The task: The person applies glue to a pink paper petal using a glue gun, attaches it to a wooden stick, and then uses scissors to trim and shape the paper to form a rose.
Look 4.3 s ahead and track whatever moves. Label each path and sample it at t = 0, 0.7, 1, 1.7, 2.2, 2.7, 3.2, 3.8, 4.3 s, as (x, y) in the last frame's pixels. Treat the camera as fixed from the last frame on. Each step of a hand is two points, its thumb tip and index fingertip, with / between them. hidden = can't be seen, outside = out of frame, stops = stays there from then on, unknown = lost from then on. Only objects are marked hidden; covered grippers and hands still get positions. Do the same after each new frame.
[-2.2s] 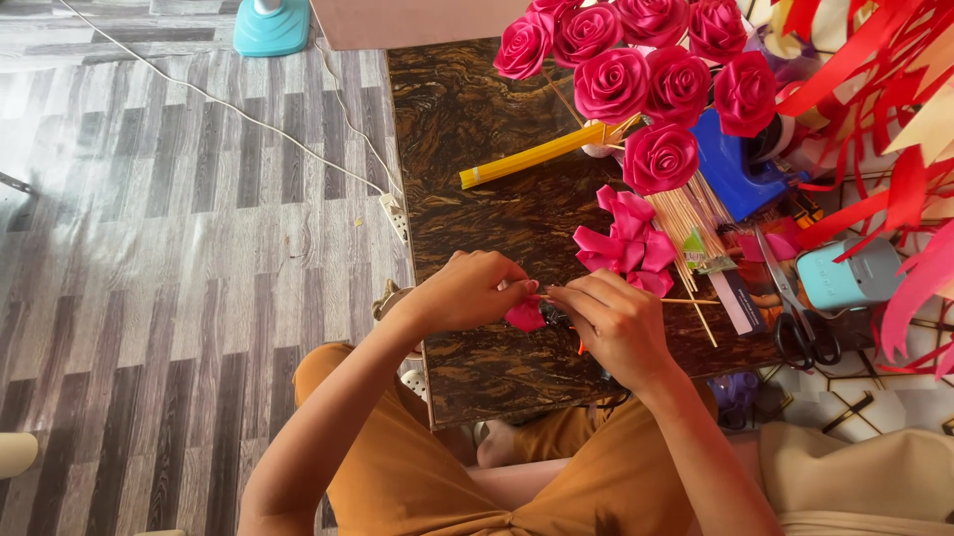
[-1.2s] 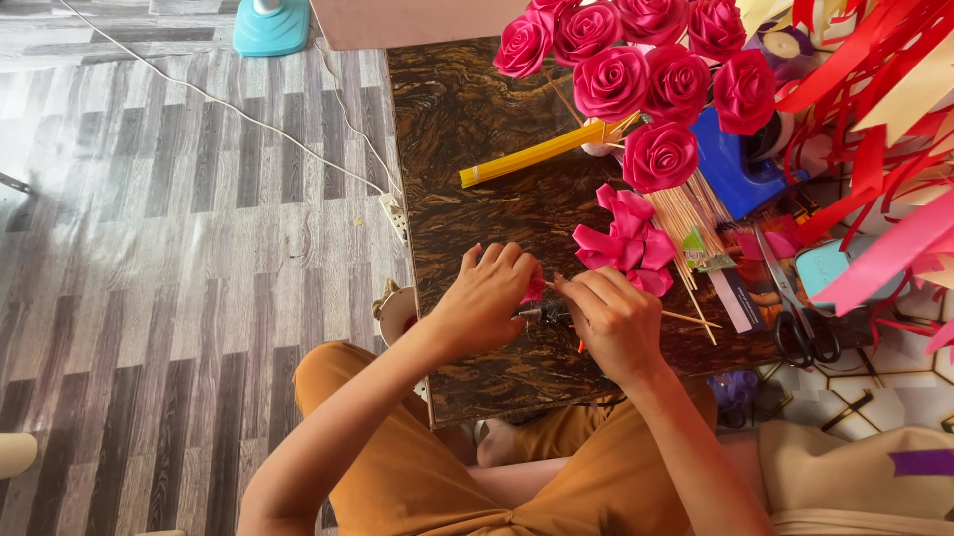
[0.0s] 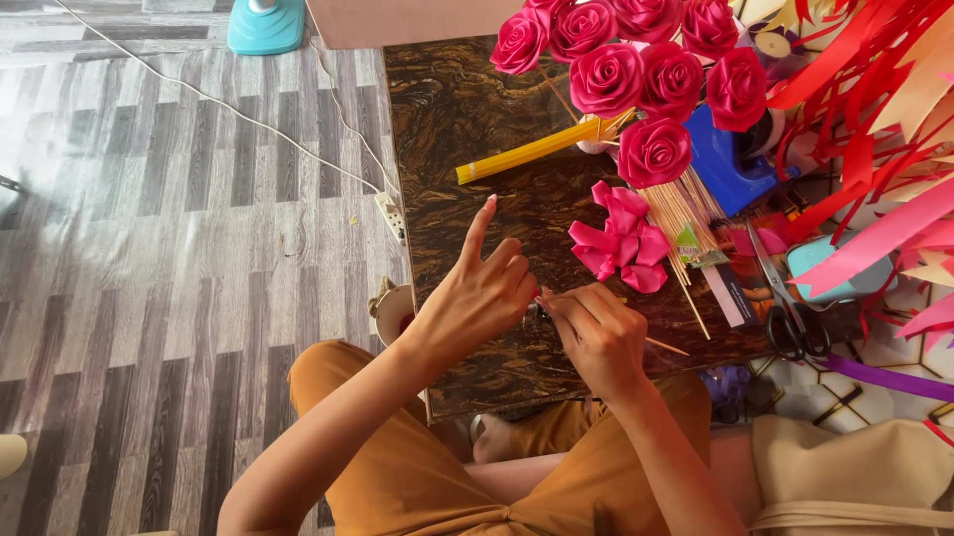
pink ribbon petal: (534, 302) (535, 304) (535, 305) (535, 321) (550, 329) (541, 302) (555, 316) (566, 308) (581, 306)
wooden stick: (656, 342) (663, 342) (662, 345) (672, 385) (608, 359) (558, 339) hidden hidden (595, 390)
left hand: (514, 284)/(509, 289) (514, 289)/(515, 298) (531, 295)/(518, 291) (545, 333)/(541, 313) (565, 346)/(563, 340) (554, 316)/(557, 323) (566, 333)/(581, 327) (573, 327)/(583, 291) (576, 334)/(584, 302)
right hand: (547, 293)/(545, 305) (553, 310)/(548, 305) (551, 313)/(547, 305) (562, 332)/(561, 327) (570, 350)/(576, 347) (559, 351)/(553, 342) (562, 358)/(561, 352) (582, 331)/(563, 315) (591, 326)/(570, 318)

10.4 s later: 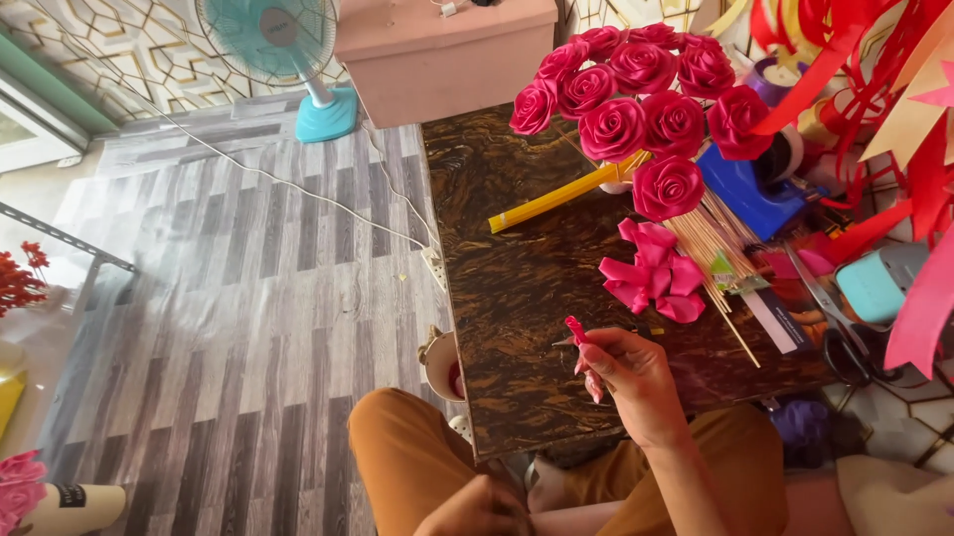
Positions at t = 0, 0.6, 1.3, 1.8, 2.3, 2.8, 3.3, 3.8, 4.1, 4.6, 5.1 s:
pink ribbon petal: (575, 329) (563, 353) (561, 340) (555, 326) (551, 317) (532, 306) (514, 310) (546, 316) stops
wooden stick: (590, 372) (587, 388) (584, 405) (580, 398) (576, 392) (550, 380) (510, 397) (541, 384) stops
black and orange glue gun: hidden (608, 336) (608, 336) (608, 336) (608, 336) (608, 336) (617, 340) (630, 327) stops
left hand: (527, 532)/(526, 535) (537, 374)/(555, 349) (571, 350)/(571, 345) (569, 340)/(577, 334) (564, 329)/(572, 320) (545, 333)/(536, 309) (516, 338)/(510, 317) (543, 346)/(543, 327) stops
right hand: (587, 354)/(580, 342) (578, 370)/(567, 364) (577, 382)/(567, 373) (571, 369)/(560, 358) (566, 365)/(558, 358) (599, 353)/(598, 345) (608, 358)/(642, 352) (615, 350)/(635, 346) (618, 349)/(642, 347) (620, 348)/(644, 348) (626, 352)/(647, 346)

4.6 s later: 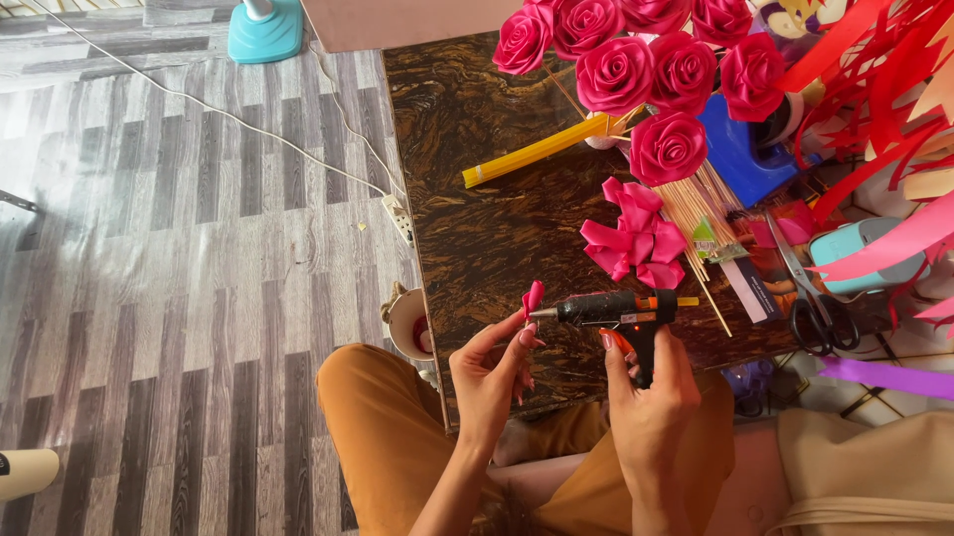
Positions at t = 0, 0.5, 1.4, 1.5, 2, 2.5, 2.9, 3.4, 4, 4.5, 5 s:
pink ribbon petal: (532, 298) (533, 297) (534, 301) (536, 301) (538, 301) (523, 299) (528, 302) (538, 306) (522, 301) (513, 296) (500, 318)
wooden stick: (522, 375) (521, 375) (522, 377) (522, 378) (524, 377) (517, 376) hidden hidden hidden (510, 375) (506, 390)
black and orange glue gun: (620, 316) (621, 314) (623, 320) (623, 321) (619, 322) (643, 316) (610, 301) (599, 304) stops
left hand: (529, 333)/(527, 311) (530, 333)/(529, 310) (530, 336)/(528, 311) (533, 337)/(529, 311) (535, 339)/(531, 314) (516, 335)/(518, 307) (518, 340)/(520, 311) (520, 343)/(525, 313) (507, 341)/(513, 312) (511, 334)/(509, 309) (503, 343)/(508, 331)
right hand: (610, 337)/(636, 338) (615, 340)/(638, 334) (610, 342)/(640, 355) (608, 342)/(638, 353) (605, 344)/(634, 342) (620, 346)/(656, 345) (601, 323)/(636, 310) (583, 327)/(626, 312) (601, 343)/(636, 322) (513, 417)/(505, 405) (514, 425)/(501, 438)

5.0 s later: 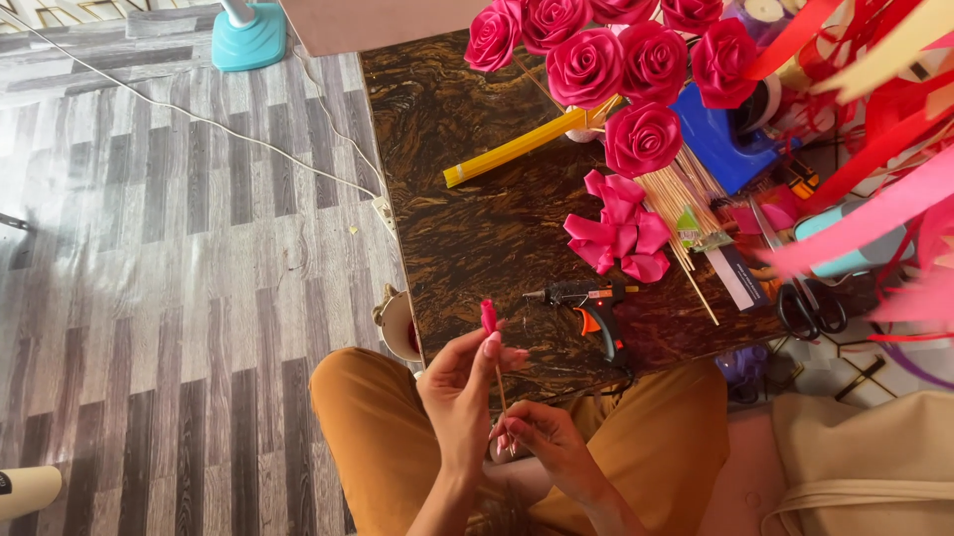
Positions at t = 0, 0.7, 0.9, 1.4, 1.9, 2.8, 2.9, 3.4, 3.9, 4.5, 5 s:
pink ribbon petal: (489, 316) (499, 316) (502, 304) (471, 290) (465, 288) (562, 359) (559, 360) (567, 373) (538, 332) (527, 302) (512, 300)
wooden stick: (499, 387) (507, 392) (513, 371) (478, 357) (470, 356) hidden hidden hidden (551, 419) (515, 353) (507, 352)
pink ribbon petal: hidden hidden hidden (599, 250) (606, 243) (566, 371) (565, 376) (572, 384) (559, 366) (556, 371) (556, 353)
left hand: (493, 341)/(498, 328) (509, 339)/(508, 331) (521, 352)/(528, 324) (474, 340)/(495, 329) (469, 332)/(492, 328) (536, 364)/(546, 401) (534, 361)/(549, 402) (553, 376)/(551, 424) (522, 348)/(551, 410) (545, 350)/(557, 344) (534, 342)/(546, 331)
right hand: (509, 422)/(498, 435) (512, 428)/(502, 437) (524, 422)/(509, 423) (613, 254)/(623, 257) (620, 244)/(631, 244) (575, 386)/(612, 361) (577, 395)/(598, 363) (595, 394)/(600, 372) (579, 396)/(594, 370) (574, 354)/(574, 341) (577, 322)/(587, 318)

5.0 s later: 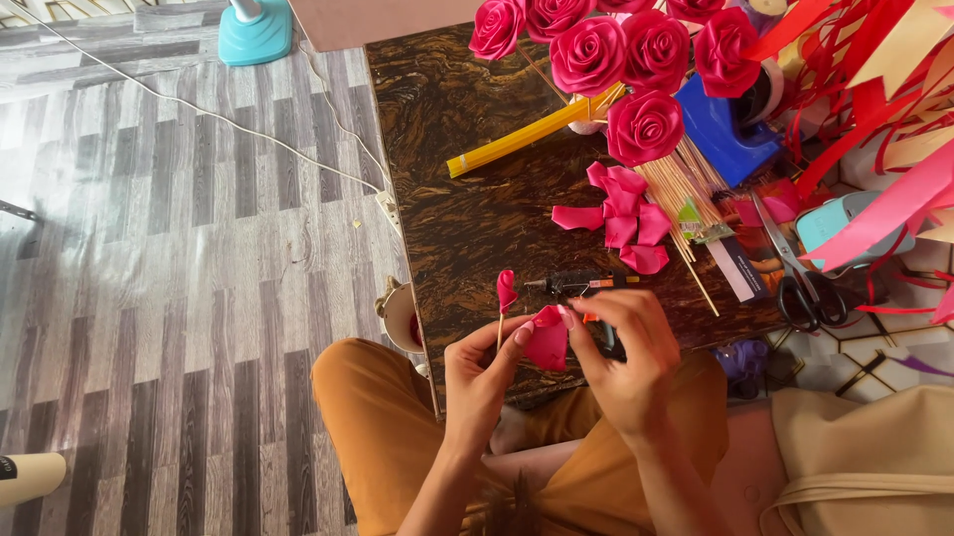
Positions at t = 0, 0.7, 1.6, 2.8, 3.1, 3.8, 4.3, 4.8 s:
pink ribbon petal: (505, 289) (532, 310) (543, 327) (528, 320) (512, 306) (424, 284) (423, 283) (445, 285)
wooden stick: (499, 339) (514, 343) (519, 352) (510, 348) (500, 342) (453, 363) (453, 358) (469, 355)
pink ribbon petal: (547, 339) (537, 328) (547, 319) (536, 320) (532, 319) (487, 319) (483, 325) (506, 330)
black-handled scissors: (794, 271) (794, 271) (794, 271) (794, 271) (794, 271) (794, 271) (798, 276) (802, 296)
left hand: (527, 329)/(538, 319) (533, 333)/(541, 340) (535, 340)/(540, 326) (530, 336)/(530, 355) (528, 332)/(532, 318) (469, 323)/(474, 314) (467, 324)/(471, 323) (490, 327)/(493, 324)
right hand: (568, 309)/(577, 304) (549, 330)/(547, 313) (554, 333)/(546, 322) (547, 330)/(541, 316) (550, 328)/(544, 314) (773, 302)/(776, 288) (802, 306)/(827, 301) (820, 334)/(836, 325)

